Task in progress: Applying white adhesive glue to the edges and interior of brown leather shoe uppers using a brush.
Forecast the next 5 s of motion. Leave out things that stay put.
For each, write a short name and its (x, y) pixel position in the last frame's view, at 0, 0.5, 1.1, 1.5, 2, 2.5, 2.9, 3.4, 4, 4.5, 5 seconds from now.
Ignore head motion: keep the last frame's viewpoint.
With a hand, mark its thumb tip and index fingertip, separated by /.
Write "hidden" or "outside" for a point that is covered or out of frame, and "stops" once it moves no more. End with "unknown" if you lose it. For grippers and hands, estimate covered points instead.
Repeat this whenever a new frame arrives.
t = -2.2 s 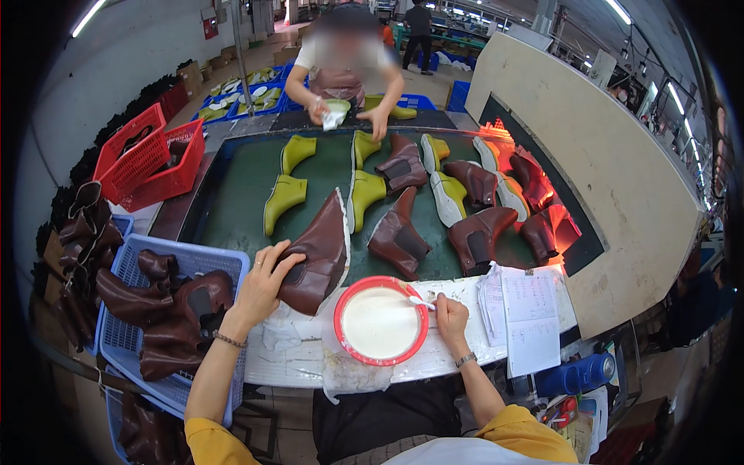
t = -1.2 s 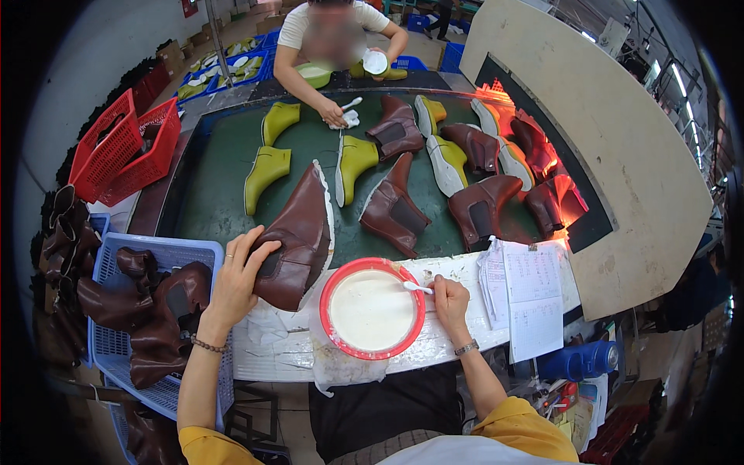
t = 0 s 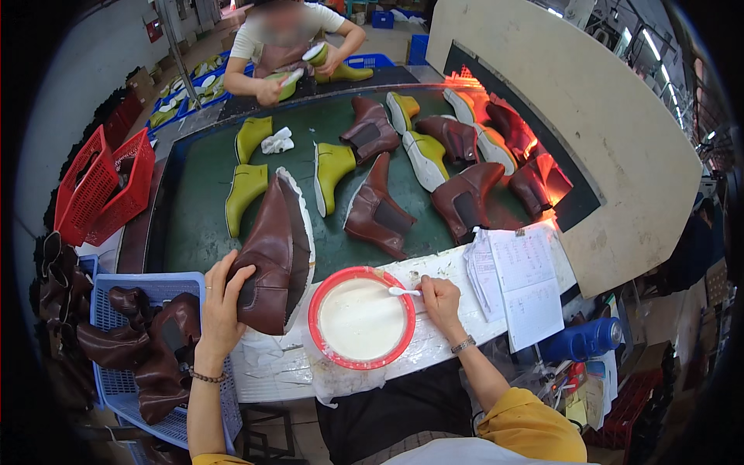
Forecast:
white glue toothbrush: (410, 292) (408, 292) (398, 310) (384, 292) (378, 318) (382, 325) (390, 309) (386, 319) (341, 337) (430, 252) (429, 251)
brown leather boot upper: (274, 258) (276, 255) (271, 311) (309, 321) (294, 291) (283, 285) (303, 357) (322, 367) (385, 377) (280, 228) (273, 150)
left hand: (246, 305)/(249, 268) (240, 307)/(250, 272) (267, 369)/(241, 345) (299, 381)/(278, 364) (291, 358)/(261, 337) (279, 351)/(243, 327) (269, 412)/(268, 386) (279, 422)/(282, 387) (328, 426)/(345, 396) (273, 296)/(288, 270) (285, 181)/(264, 161)
right hand: (422, 278)/(419, 290) (422, 279)/(424, 292) (416, 311)/(417, 301) (398, 301)/(397, 289) (392, 323)/(390, 311) (400, 332)/(399, 322) (405, 315)/(400, 304) (403, 322)/(397, 310) (364, 328)/(353, 319) (431, 267)/(428, 263) (428, 263)/(426, 263)

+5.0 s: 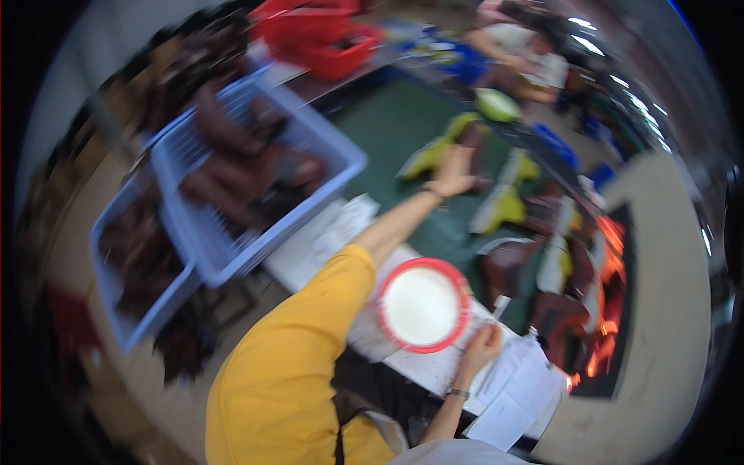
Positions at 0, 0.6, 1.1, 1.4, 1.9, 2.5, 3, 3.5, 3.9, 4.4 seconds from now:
white glue toothbrush: (496, 316) (493, 312) (496, 318) (487, 315) (462, 326) (442, 308) (429, 314) (455, 333) (457, 330) (480, 288)
brown leather boot upper: (470, 149) (489, 179) stops
brown leather boot upper: hidden (141, 236) (147, 213) (329, 251) (359, 265) (349, 298) (366, 276) (360, 255) (359, 244) (390, 301)
left hand: (468, 177)/(470, 150) (141, 249)/(128, 237) (116, 280)/(120, 253) (253, 289)/(263, 250) (354, 302)/(353, 232) (354, 276)/(365, 261) (367, 247)/(371, 233) (331, 305)/(347, 234) (325, 282)/(338, 233) (325, 340)/(349, 281)
right hand: (488, 323)/(485, 322) (489, 321)/(485, 323) (489, 331)/(486, 330) (482, 329)/(480, 326) (469, 338)/(474, 335) (455, 316)/(459, 307) (436, 326)/(443, 317) (464, 340)/(468, 340) (464, 340)/(469, 339) (483, 303)/(490, 296)

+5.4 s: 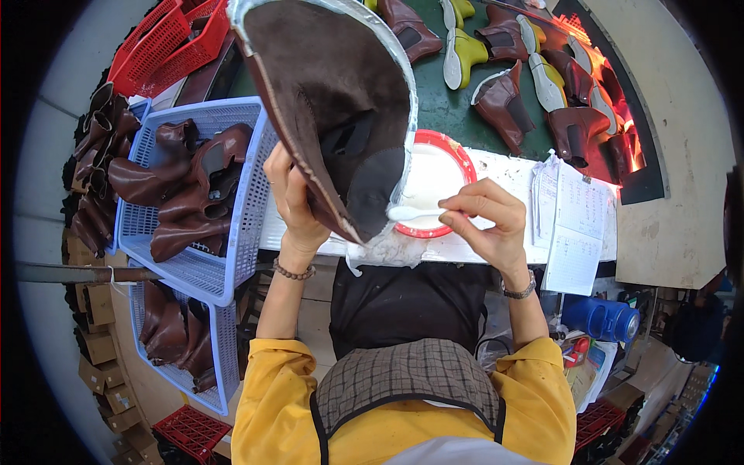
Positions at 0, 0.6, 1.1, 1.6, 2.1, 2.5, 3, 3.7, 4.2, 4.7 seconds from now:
white glue toothbrush: (428, 212) (462, 196) (475, 176) (450, 176) (392, 151) (371, 171) (520, 150) (516, 145) (511, 144) (501, 140)
brown leather boot upper: (334, 116) (299, 170) (313, 184) (335, 244) (366, 257) (407, 265) (362, 102) (415, 85) stops
left hand: (333, 181)/(310, 159) (281, 259)/(277, 210) (268, 269)/(269, 203) (278, 282)/(297, 223) (303, 277)/(333, 226) (329, 284)/(366, 241) (317, 127)/(345, 120) (383, 118)/(395, 101) (341, 137)/(366, 127) (339, 145)/(364, 132)
right hand: (446, 216)/(447, 204) (473, 197)/(479, 196) (489, 185)/(492, 181) (464, 179)/(464, 170) (415, 152)/(409, 139) (398, 162)/(393, 148) (516, 154)/(508, 158) (503, 149)/(500, 158) (493, 149)/(488, 159) (488, 146)/(482, 158)

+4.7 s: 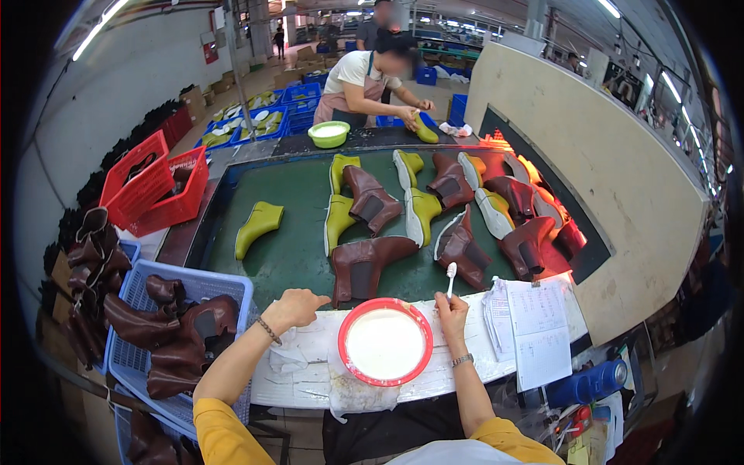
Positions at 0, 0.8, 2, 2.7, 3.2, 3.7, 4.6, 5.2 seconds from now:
left hand: (312, 314)/(332, 300) (320, 308)/(335, 283) (326, 321)/(348, 294) unknown

